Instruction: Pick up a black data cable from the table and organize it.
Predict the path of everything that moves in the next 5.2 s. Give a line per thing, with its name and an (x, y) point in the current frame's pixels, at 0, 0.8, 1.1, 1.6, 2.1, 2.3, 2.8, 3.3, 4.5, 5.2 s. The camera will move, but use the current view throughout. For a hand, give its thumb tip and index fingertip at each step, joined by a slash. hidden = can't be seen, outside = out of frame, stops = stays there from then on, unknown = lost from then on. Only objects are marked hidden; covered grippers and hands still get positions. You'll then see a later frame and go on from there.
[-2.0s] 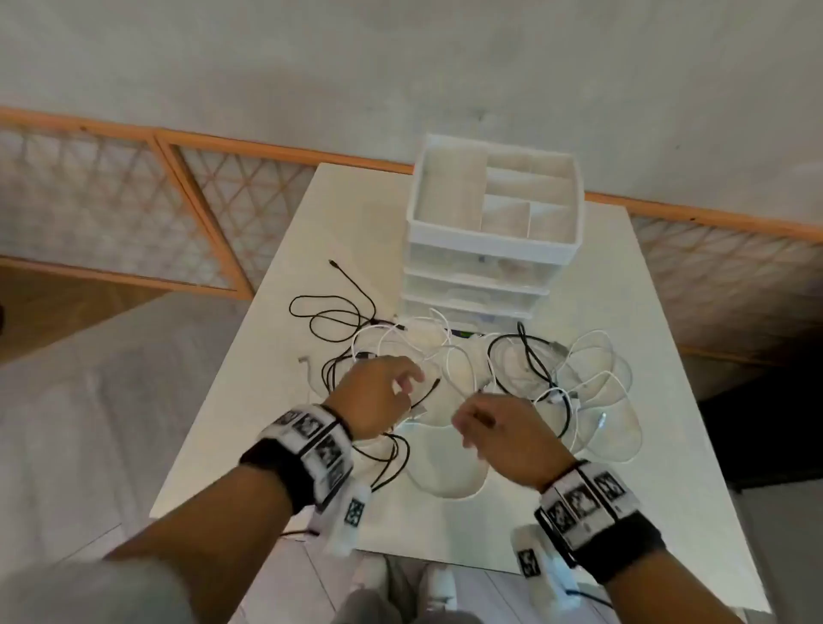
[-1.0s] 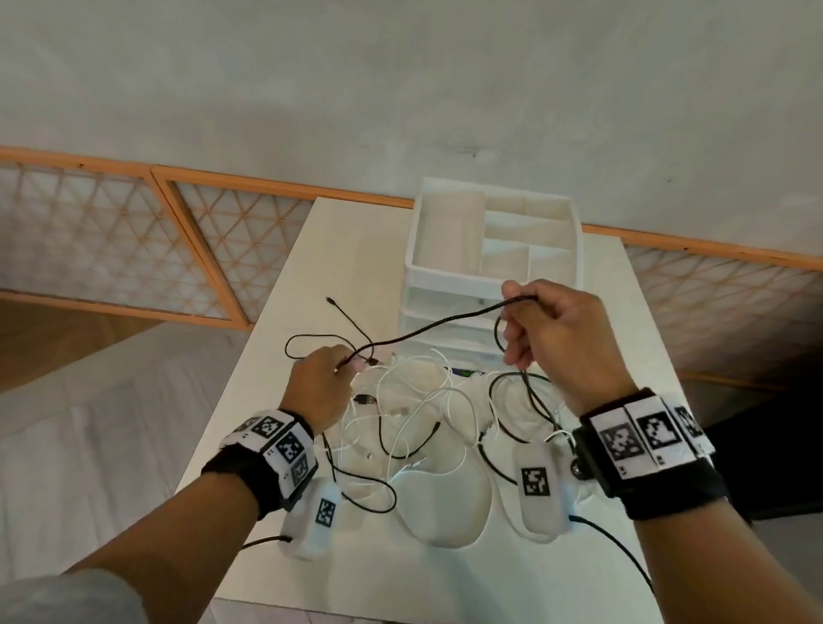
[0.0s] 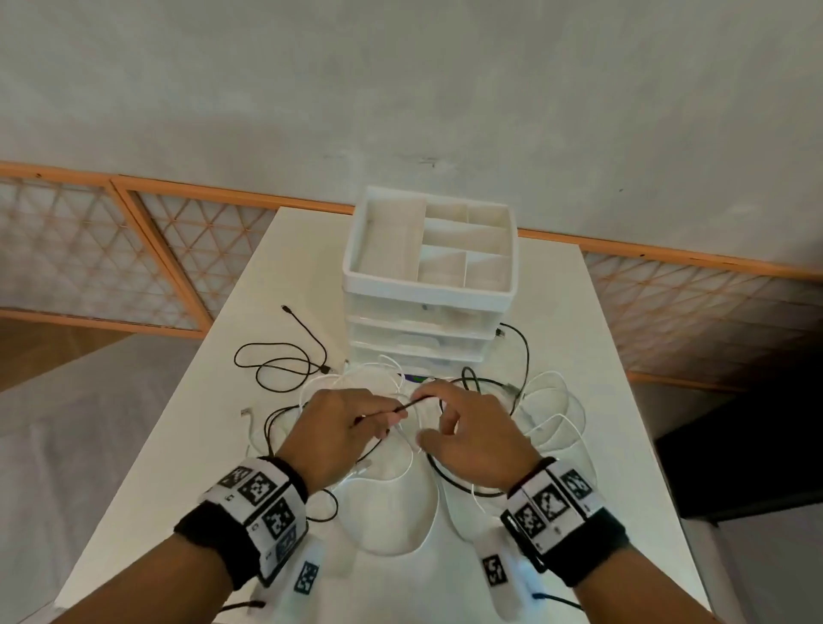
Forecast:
thin black data cable: (418, 400) (435, 248) (469, 324) (442, 390) (451, 378) (444, 356) (452, 350) (430, 373) (414, 405) (426, 364)
thick black data cable: (469, 383) (469, 383) (469, 383) (469, 383) (468, 425) (453, 406) (449, 206) (476, 261) (464, 327) (450, 346)
left hand: (393, 414)/(404, 422) (406, 336)/(377, 285) (394, 368)/(396, 395) (305, 409)/(316, 429) (334, 381)/(335, 394) (333, 336)/(343, 354) (383, 322)/(391, 338) (325, 354)/(323, 368) (297, 346)/(287, 375) (313, 312)/(308, 327)
right hand: (420, 433)/(408, 403) (433, 298)/(426, 338) (530, 279)/(514, 299) (568, 324)/(556, 315) (486, 411)/(488, 412) (455, 398)/(466, 415) (473, 204)/(466, 208) (559, 232)/(554, 241) (638, 212)/(635, 206) (571, 264)/(560, 245)

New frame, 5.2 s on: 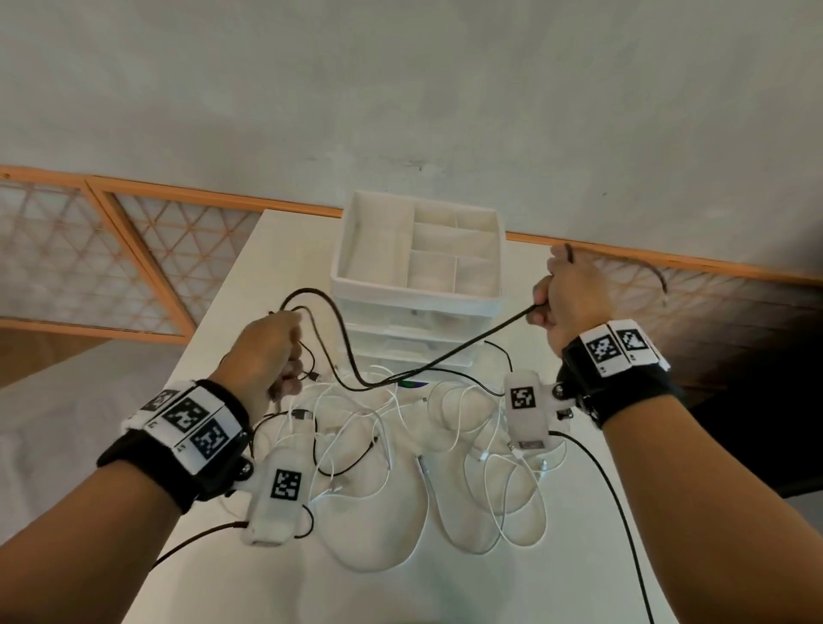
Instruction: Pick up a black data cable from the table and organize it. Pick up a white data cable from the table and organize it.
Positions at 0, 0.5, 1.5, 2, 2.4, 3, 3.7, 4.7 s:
thin black data cable: (418, 372) (419, 378) (386, 388) (383, 404) (397, 395) (448, 415) (391, 346) (410, 369)
thick black data cable: (444, 356) (419, 355) (378, 397) (378, 415) (392, 403) (417, 421) (389, 358) (396, 358)
white data cable: (465, 528) (465, 528) (465, 528) (465, 528) (465, 528) (438, 500) (403, 391) (524, 424)
left hand: (301, 320)/(297, 336) (386, 347)/(364, 376) (355, 388)/(350, 417) (343, 404)/(353, 438) (346, 415)/(362, 440) (341, 399)/(345, 419) (379, 362)/(385, 379) (239, 256)/(255, 274)
right hand: (559, 269)/(548, 250) (433, 345)/(435, 275) (387, 388)/(380, 382) (390, 402)/(388, 403) (417, 382)/(414, 388) (444, 533)/(448, 518) (397, 380)/(398, 367) (501, 381)/(505, 397)

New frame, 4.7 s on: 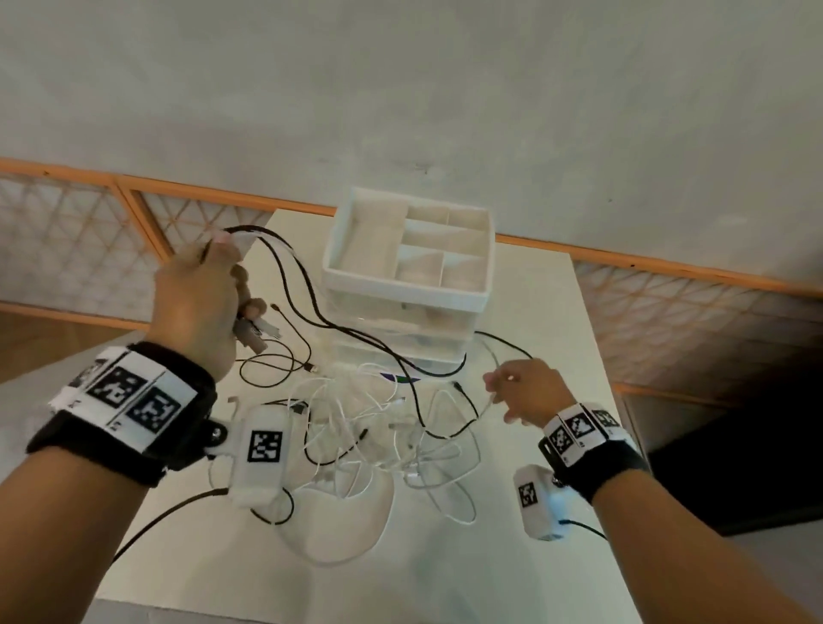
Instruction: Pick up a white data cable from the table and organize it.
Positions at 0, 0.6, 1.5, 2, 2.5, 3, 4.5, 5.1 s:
thin black data cable: (386, 354) (420, 358) (402, 347) (389, 341) (387, 339) (392, 338) (416, 367) (398, 376)
thick black data cable: (366, 338) (412, 397) (380, 379) (359, 388) (360, 371) (354, 358) (386, 366) (372, 352)
white data cable: (482, 405) (431, 242) (400, 264) (463, 263) (470, 301) (358, 357) (326, 353) hidden
white data cable: (444, 463) (444, 463) (444, 463) (444, 463) (444, 463) (444, 463) (398, 437) (353, 313)
left hand: (226, 238)/(238, 254) (360, 396)/(341, 395) (395, 310)/(382, 317) (321, 286)/(309, 317) (274, 254)/(281, 274) (317, 251)/(336, 264) (311, 322)/(316, 342) (342, 304)/(348, 321)
right hand: (483, 375)/(488, 392) (469, 173)/(452, 155) (444, 247)/(449, 242) (532, 253)/(519, 265) (542, 275)/(548, 269) (443, 303)/(473, 261) (433, 416)/(420, 418) (393, 322)/(391, 322)

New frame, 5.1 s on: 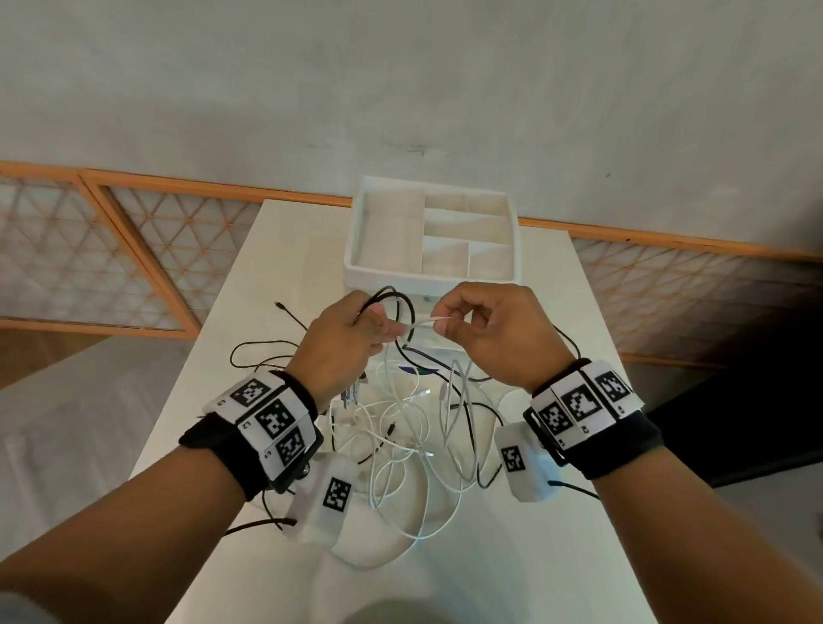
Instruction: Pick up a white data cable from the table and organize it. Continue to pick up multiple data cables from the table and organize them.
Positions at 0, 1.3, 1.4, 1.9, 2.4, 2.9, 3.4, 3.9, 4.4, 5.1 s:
thin black data cable: (444, 376) (442, 387) (446, 389) (435, 406) (458, 430) (414, 429) (423, 410) (435, 313) (436, 345) (450, 313)
thick black data cable: (414, 352) (416, 345) (421, 350) (416, 372) (418, 312) (402, 381) (411, 366) (446, 300) (436, 345) (443, 306)
white data cable: hidden hidden hidden hidden hidden hidden hidden (439, 293) (449, 334) (457, 311)
white data cable: (431, 324) (440, 322) (442, 321) (455, 306) (417, 344) (441, 365) (450, 331) (446, 306) (469, 334) (469, 318)
left hand: (377, 305)/(386, 323) (358, 265)/(368, 278) (358, 271)/(368, 283) (358, 312)/(353, 337) (383, 287)/(387, 312) (309, 284)/(315, 311) (343, 244)/(345, 279) (400, 211)/(397, 245) (345, 309)/(312, 345) (390, 268)/(388, 286)
right hand: (436, 321)/(435, 322) (484, 356)/(491, 381) (481, 352)/(481, 379) (527, 274)/(502, 304) (405, 364)/(404, 355) (472, 368)/(485, 380) (547, 378)/(559, 328) (458, 365)/(480, 388) (525, 357)/(541, 329) (505, 353)/(512, 376)

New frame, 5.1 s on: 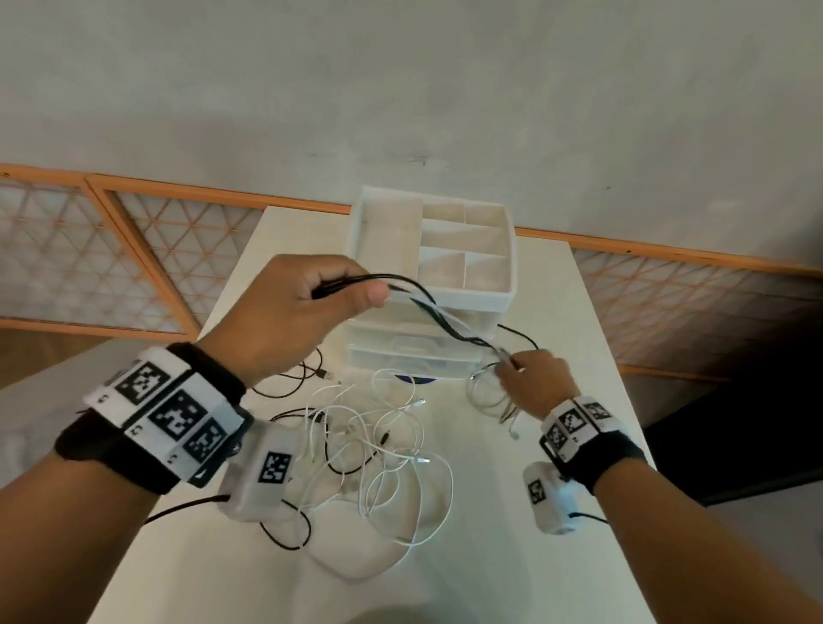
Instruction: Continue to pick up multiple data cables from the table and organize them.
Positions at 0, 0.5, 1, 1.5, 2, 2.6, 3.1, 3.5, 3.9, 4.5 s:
thin black data cable: (444, 324) (424, 413) (460, 408) (431, 408) (433, 406) (435, 409) (425, 420) (430, 405) (456, 393) (435, 407)
thick black data cable: (437, 316) (430, 401) (441, 390) (431, 384) (446, 385) (442, 383) (433, 393) (424, 383) (434, 362) (435, 395)
white data cable: (450, 322) (461, 406) hidden hidden hidden hidden hidden hidden hidden hidden
white data cable: (463, 329) (479, 393) (478, 409) hidden hidden hidden hidden hidden hidden hidden
thin white data cable: (399, 470) (399, 470) (365, 456) (374, 290) (411, 373) (456, 273) (485, 283) (515, 359) (436, 376) (454, 310)
left hand: (380, 280)/(379, 297) (347, 397)/(323, 431) (338, 357)/(341, 388) (372, 328)/(373, 350) (367, 318)/(360, 342) (350, 317)/(350, 339) (324, 350)/(320, 371) (312, 322)/(321, 341) (428, 302)/(436, 320) (357, 344)/(358, 367)
right hand: (500, 364)/(507, 388) (490, 414)/(515, 377) (376, 463)/(367, 438) (442, 257)/(433, 265) (509, 331)/(516, 293) (529, 253)/(529, 282) (596, 212)/(572, 240) (507, 335)/(495, 338) (429, 344)/(424, 343) (545, 273)/(531, 277)

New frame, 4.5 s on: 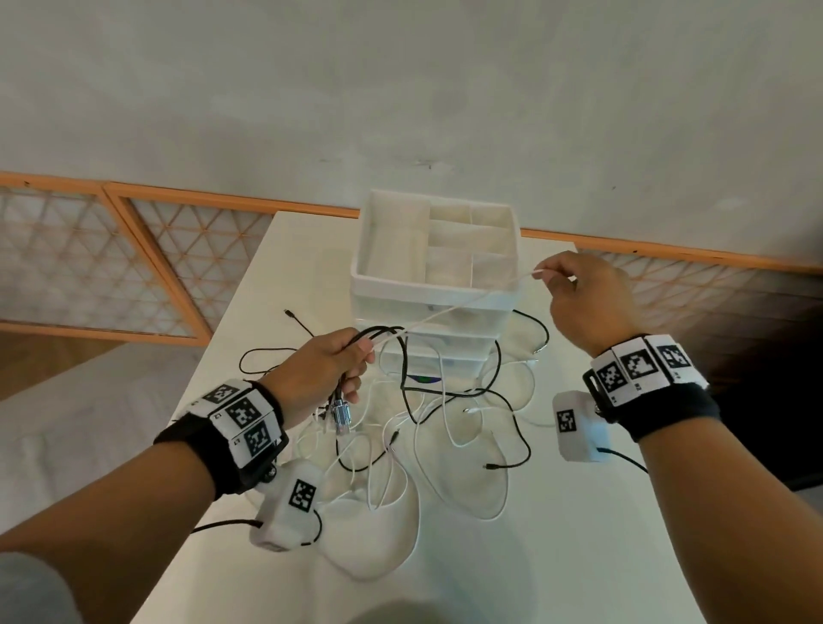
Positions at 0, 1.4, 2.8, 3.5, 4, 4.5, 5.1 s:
thin black data cable: (444, 403) (411, 399) (388, 385) (375, 402) (379, 401) (385, 409) (437, 377)
thick black data cable: (444, 391) (404, 387) (446, 360) (456, 387) (449, 391) (440, 407) (437, 375)
thin white data cable: (463, 304) (391, 407) (400, 339) (425, 369) (417, 372) (413, 385) (442, 385)
flat white data cable: (375, 570) (375, 570) (464, 475) (467, 473) (460, 473) (455, 475) (468, 461)
left hand: (368, 341)/(368, 364) (338, 439)/(330, 457) (320, 276)/(322, 307) (353, 320)/(347, 352) (362, 325)/(368, 358) (366, 354)/(370, 386) (351, 412)/(348, 436)
right hand: (551, 270)/(537, 275) (438, 422)/(455, 360) (554, 362)/(554, 380) (535, 273)/(534, 285) (512, 300)/(543, 249) (450, 342)/(448, 338) (518, 364)/(520, 356)

